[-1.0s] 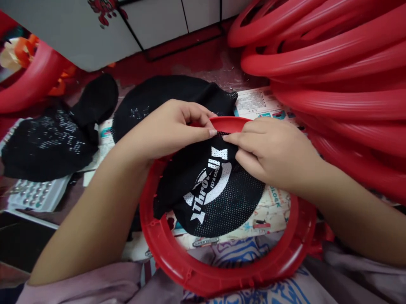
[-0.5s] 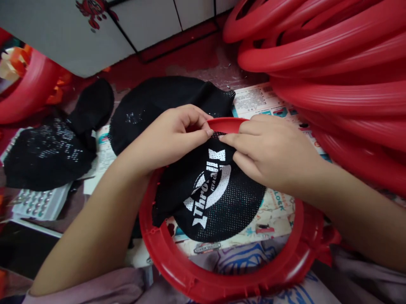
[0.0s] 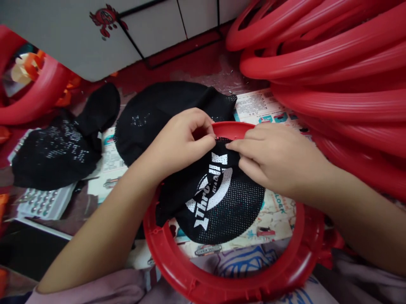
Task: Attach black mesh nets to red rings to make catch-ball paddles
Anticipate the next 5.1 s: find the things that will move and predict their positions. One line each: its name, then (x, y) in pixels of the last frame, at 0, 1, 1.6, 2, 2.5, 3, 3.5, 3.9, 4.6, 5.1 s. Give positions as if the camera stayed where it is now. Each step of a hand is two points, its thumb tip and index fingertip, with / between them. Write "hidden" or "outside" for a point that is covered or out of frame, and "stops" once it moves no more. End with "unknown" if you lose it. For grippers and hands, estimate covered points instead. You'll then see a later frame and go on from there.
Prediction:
red plastic ring: (233, 212) (232, 212) (227, 215) (229, 217) (228, 218) (229, 220) (223, 221) (226, 218) stops
black mesh net with white Throw Ball logo: (211, 192) (215, 186) (206, 191) (204, 191) (205, 191) (205, 192) (199, 196) stops
left hand: (210, 138)/(212, 140) (218, 147)/(236, 140) (202, 149)/(208, 144) (220, 140)/(225, 142) (223, 135)/(217, 144) (222, 139)/(218, 143) (201, 142)/(198, 132) (219, 137)/(217, 142) (217, 134)/(216, 140) (213, 134)/(211, 139)
right hand: (241, 152)/(231, 151) (252, 137)/(242, 141) (242, 159)/(235, 163) (247, 151)/(232, 153) (247, 145)/(234, 144) (244, 152)/(230, 148) (238, 159)/(231, 160) (241, 151)/(227, 149) (243, 145)/(227, 147) (237, 142)/(230, 145)

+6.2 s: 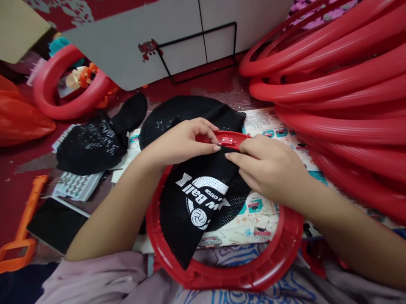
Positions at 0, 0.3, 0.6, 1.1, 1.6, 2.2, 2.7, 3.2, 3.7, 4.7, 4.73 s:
red plastic ring: (225, 212) (223, 210) (224, 209) (227, 212) (227, 214) (230, 210) (228, 210) (228, 210) (226, 210) (231, 214) (233, 215)
left hand: (218, 149)/(217, 149) (219, 140)/(216, 146) (217, 139)/(213, 144) (216, 136)/(213, 142) (217, 135)/(219, 135) (224, 149)/(233, 146) (224, 149)/(235, 146) (221, 148)/(234, 141) (216, 144)/(223, 123) (210, 143)/(211, 135) (209, 144)/(210, 137)
right hand: (239, 158)/(230, 159) (240, 156)/(230, 153) (240, 154)/(229, 148) (240, 151)/(229, 144) (245, 154)/(235, 151) (250, 148)/(237, 150) (247, 145)/(241, 152) (246, 143)/(241, 151) (246, 149)/(240, 150) (244, 173)/(247, 168) (243, 172)/(248, 168)

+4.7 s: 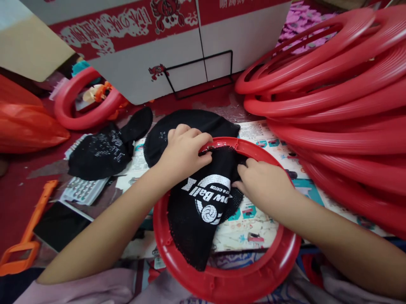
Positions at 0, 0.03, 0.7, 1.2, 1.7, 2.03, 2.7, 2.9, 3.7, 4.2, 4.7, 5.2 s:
red plastic ring: (226, 220) (229, 221) (233, 222) (232, 224) (234, 218) (233, 217) (233, 218) (232, 217) (230, 217) (229, 217) (229, 217) (234, 217)
black mesh net with white Throw Ball logo: (203, 200) (205, 201) (207, 214) (209, 217) (214, 211) (213, 212) (213, 213) (213, 213) (214, 211) (213, 210) (212, 214) (223, 217)
left hand: (208, 152)/(210, 145) (207, 153)/(209, 147) (191, 167)/(195, 160) (211, 158)/(211, 155) (219, 154)/(217, 157) (221, 151)/(218, 155) (220, 149)/(215, 153) (219, 149)/(214, 154) (226, 160)/(234, 153) (225, 160)/(230, 157) (225, 160)/(229, 155) (210, 161)/(210, 134)
right hand: (239, 181)/(243, 176) (239, 180)/(243, 176) (237, 182)/(230, 172) (242, 172)/(226, 178) (246, 164)/(226, 162) (236, 161)/(233, 163) (237, 160)/(232, 162) (241, 161)/(233, 163) (247, 148)/(236, 147) (249, 148)/(238, 146) (248, 161)/(240, 156) (242, 185)/(247, 183)

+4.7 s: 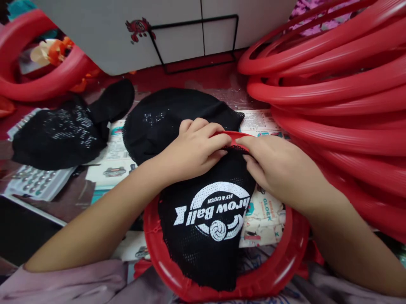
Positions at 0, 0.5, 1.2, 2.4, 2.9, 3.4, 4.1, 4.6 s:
red plastic ring: (226, 217) (231, 215) (232, 215) (236, 211) (238, 213) stops
black mesh net with white Throw Ball logo: (207, 214) (218, 216) (218, 218) (228, 211) (230, 216) stops
left hand: (222, 152)/(226, 147) (206, 153)/(206, 120) (218, 129)/(218, 134) (221, 142)/(214, 145) (220, 145)/(213, 148) stops
right hand: (251, 155)/(241, 148) (240, 180)/(245, 177) (244, 174)/(247, 179) (268, 162)/(246, 167) (248, 159)/(229, 160) (246, 157)/(233, 156) (246, 156)/(234, 154) (252, 158)/(240, 160)

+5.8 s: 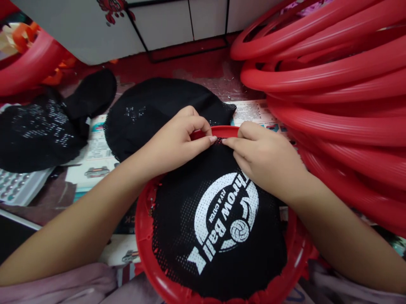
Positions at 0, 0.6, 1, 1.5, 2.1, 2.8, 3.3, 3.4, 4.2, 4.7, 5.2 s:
red plastic ring: (224, 221) (223, 224) (226, 219) (225, 218) (224, 220) (227, 218) (228, 220) (228, 218) (229, 209) (229, 208) (227, 217)
black mesh net with white Throw Ball logo: (220, 220) (220, 223) (220, 220) (222, 216) (221, 217) (225, 216) (227, 215) (229, 214) (227, 209) (228, 208) (228, 215)
left hand: (215, 139)/(210, 143) (209, 142)/(207, 145) (218, 150)/(227, 128) (220, 155)/(232, 141) (219, 155)/(229, 142) (191, 146)/(189, 130) (214, 140)/(210, 139) (214, 142)/(210, 140) (208, 131)/(202, 137) (207, 130)/(201, 136) (207, 134)/(204, 136)
right hand: (234, 146)/(226, 148) (237, 153)/(226, 154) (244, 145)/(233, 145) (247, 134)/(231, 132) (242, 136)/(228, 134) (232, 165)/(235, 171) (238, 151)/(231, 137) (237, 148)/(232, 140) (247, 146)/(226, 147) (248, 145)/(228, 145) (244, 145)/(232, 147)

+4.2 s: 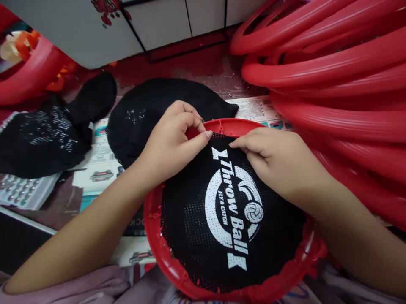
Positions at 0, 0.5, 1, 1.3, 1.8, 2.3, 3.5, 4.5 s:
red plastic ring: (232, 211) (232, 210) (231, 220) (231, 221) (231, 222) (229, 222) (221, 223) (221, 220)
black mesh net with white Throw Ball logo: (231, 211) (231, 210) (232, 218) (233, 218) (232, 219) (230, 219) (220, 221) (221, 219)
left hand: (209, 131)/(203, 137) (207, 130)/(202, 137) (208, 135)/(205, 137) (225, 142)/(226, 142) (217, 135)/(214, 143) (213, 135)/(211, 143) (211, 135)/(210, 145) (219, 150)/(235, 143)
right hand: (250, 146)/(228, 147) (250, 145)/(230, 146) (247, 145)/(234, 147) (244, 148)/(238, 152) (243, 141)/(241, 146) (239, 141)/(239, 146) (247, 141)/(237, 137) (249, 135)/(241, 114)

